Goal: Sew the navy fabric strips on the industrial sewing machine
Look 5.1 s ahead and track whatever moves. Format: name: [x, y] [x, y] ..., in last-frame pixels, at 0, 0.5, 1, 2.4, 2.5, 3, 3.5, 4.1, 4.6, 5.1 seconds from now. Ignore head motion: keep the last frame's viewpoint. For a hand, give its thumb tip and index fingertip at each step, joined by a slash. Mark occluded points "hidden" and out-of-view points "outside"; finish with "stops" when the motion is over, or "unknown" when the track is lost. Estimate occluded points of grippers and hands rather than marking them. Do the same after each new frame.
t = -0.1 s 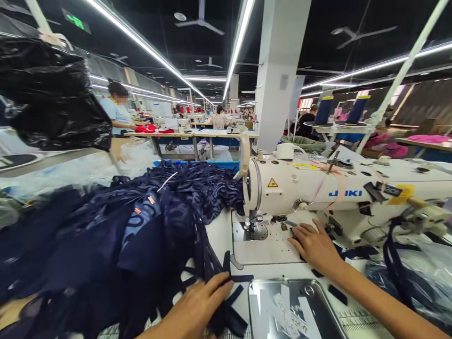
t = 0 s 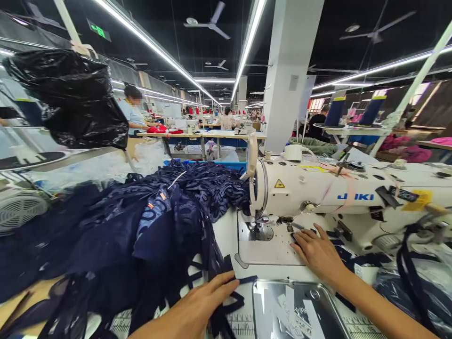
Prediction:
navy fabric strap: [237, 282] [233, 273] [265, 257] [258, 239] [259, 240] [259, 239] [259, 235] [260, 233] stops
left hand: outside/[237, 284] [219, 264]/[226, 257] [256, 263]/[252, 269] [253, 263]/[259, 260] [252, 261]/[258, 260] [254, 258]/[259, 257] [257, 251]/[259, 252] [259, 244]/[260, 245] [252, 246]/[257, 248] [248, 241]/[259, 238]
right hand: [293, 241]/[294, 240] [291, 239]/[289, 246] [279, 236]/[275, 236] [263, 238]/[264, 243] [263, 238]/[263, 242] [268, 243]/[261, 246] [273, 238]/[260, 236] [273, 236]/[260, 230] [269, 236]/[262, 235] [268, 239]/[258, 239]

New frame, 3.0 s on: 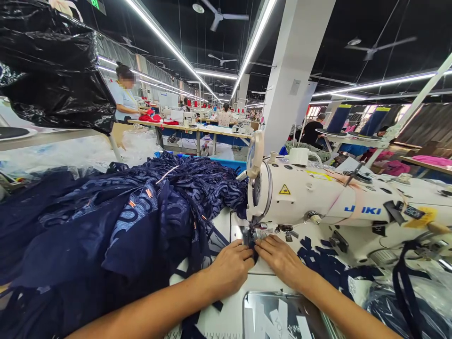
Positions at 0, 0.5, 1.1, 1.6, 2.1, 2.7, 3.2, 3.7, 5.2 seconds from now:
navy fabric strap: [252, 247] [253, 241] [254, 239] [252, 239] stops
left hand: [247, 268]/[252, 267] [250, 260]/[251, 261] [252, 252]/[253, 253] [245, 254]/[250, 256] [240, 249]/[253, 246] [242, 255]/[251, 249] [239, 253]/[252, 248] [233, 243]/[249, 242] [240, 235]/[247, 230]
right hand: [262, 252]/[254, 254] [267, 247]/[253, 243] [267, 244]/[254, 236] [263, 245]/[256, 242] [262, 248]/[251, 247] [261, 249]/[253, 250] [261, 249]/[254, 248] [262, 243]/[255, 241] [258, 238]/[255, 237]

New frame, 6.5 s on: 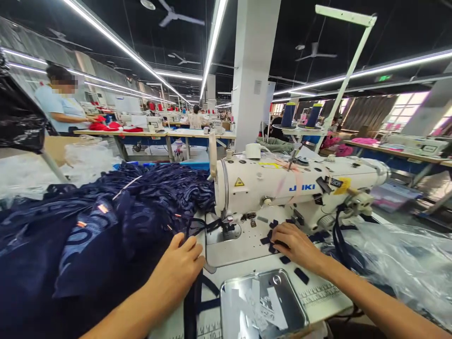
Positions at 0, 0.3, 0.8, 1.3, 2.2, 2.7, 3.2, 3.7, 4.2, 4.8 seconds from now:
navy fabric strap: [194, 247] [230, 246] [230, 239] [228, 242] [227, 245] [228, 236] [229, 236] [229, 234] [225, 234] [228, 233]
left hand: [195, 259]/[194, 269] [229, 249]/[219, 262] [224, 254]/[232, 255] [226, 271]/[232, 259] [222, 266]/[228, 263] [226, 258]/[230, 254] [227, 256]/[230, 252] [227, 251]/[231, 246] [212, 242]/[221, 242] [222, 245]/[227, 242]
right hand: [274, 243]/[272, 244] [260, 237]/[260, 243] [248, 244]/[246, 245] [235, 239]/[230, 245] [234, 248]/[231, 253] [241, 237]/[230, 237] [242, 237]/[229, 235] [241, 235]/[229, 232] [232, 242]/[230, 244] [234, 238]/[232, 239]

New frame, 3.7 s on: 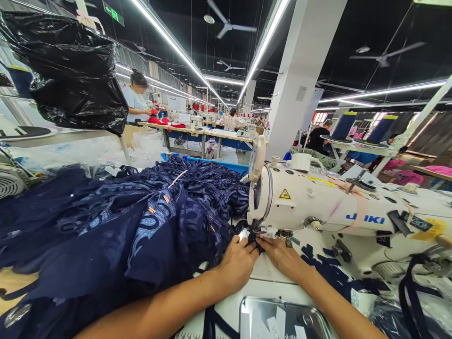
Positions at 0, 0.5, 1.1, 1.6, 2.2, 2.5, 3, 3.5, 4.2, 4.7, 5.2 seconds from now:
left hand: [251, 259]/[256, 255] [238, 245]/[246, 248] [247, 251]/[252, 249] [252, 248]/[247, 255] [241, 256]/[251, 254] [242, 255]/[252, 253] [236, 248]/[251, 247] [239, 244]/[238, 241] [238, 239]/[246, 233] stops
right hand: [269, 247]/[256, 240] [258, 251]/[255, 253] [260, 248]/[257, 248] [264, 251]/[255, 250] [263, 254]/[253, 253] [263, 252]/[253, 252] [262, 253]/[254, 245] [263, 236]/[258, 236] [262, 239]/[259, 242] [259, 241]/[257, 242] [263, 239]/[258, 241]

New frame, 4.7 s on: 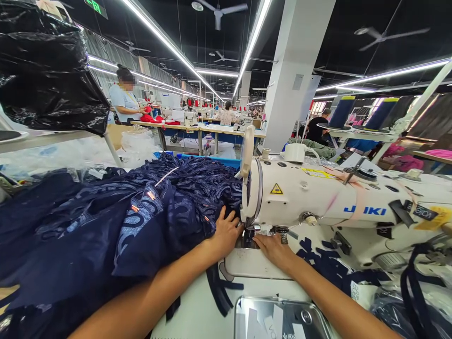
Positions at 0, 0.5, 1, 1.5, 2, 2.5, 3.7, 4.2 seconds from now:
navy fabric strap: hidden hidden hidden [228, 298] [233, 292] [254, 267] [248, 250] [249, 256]
left hand: [234, 235]/[242, 228] [232, 235]/[241, 229] [234, 236]/[241, 231] [234, 251]/[234, 250] [226, 291]/[224, 290] [251, 267]/[252, 280] [241, 274]/[242, 276] [241, 280]/[246, 284]
right hand: [255, 239]/[253, 239] [259, 236]/[255, 238] [259, 240]/[258, 242] [264, 234]/[259, 234] [279, 236]/[278, 243] [287, 262]/[290, 269] [259, 246]/[257, 252] [255, 246]/[252, 253]

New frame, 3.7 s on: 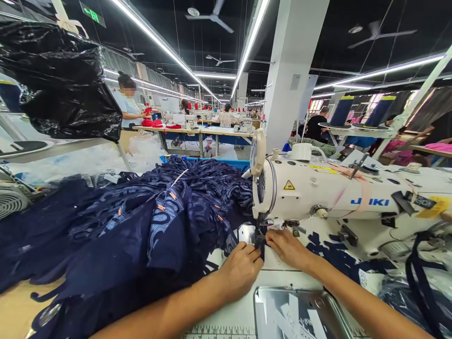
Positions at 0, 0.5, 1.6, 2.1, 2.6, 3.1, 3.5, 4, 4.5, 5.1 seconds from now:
navy fabric strap: [260, 245] [262, 250] [260, 240] [262, 241] [262, 237] [262, 234] stops
left hand: [256, 266]/[257, 268] [256, 272]/[261, 275] [254, 268]/[261, 269] [256, 264]/[264, 262] [257, 257]/[265, 253] [259, 253]/[263, 249] [252, 250]/[262, 253] [250, 243]/[261, 243] [250, 251]/[259, 245] [247, 247]/[259, 245]
right hand: [270, 240]/[269, 246] [267, 240]/[264, 247] [265, 240]/[267, 246] [273, 245]/[262, 243] [277, 243]/[263, 237] [277, 242]/[262, 232] [272, 239]/[263, 237] [269, 242]/[259, 241] stops

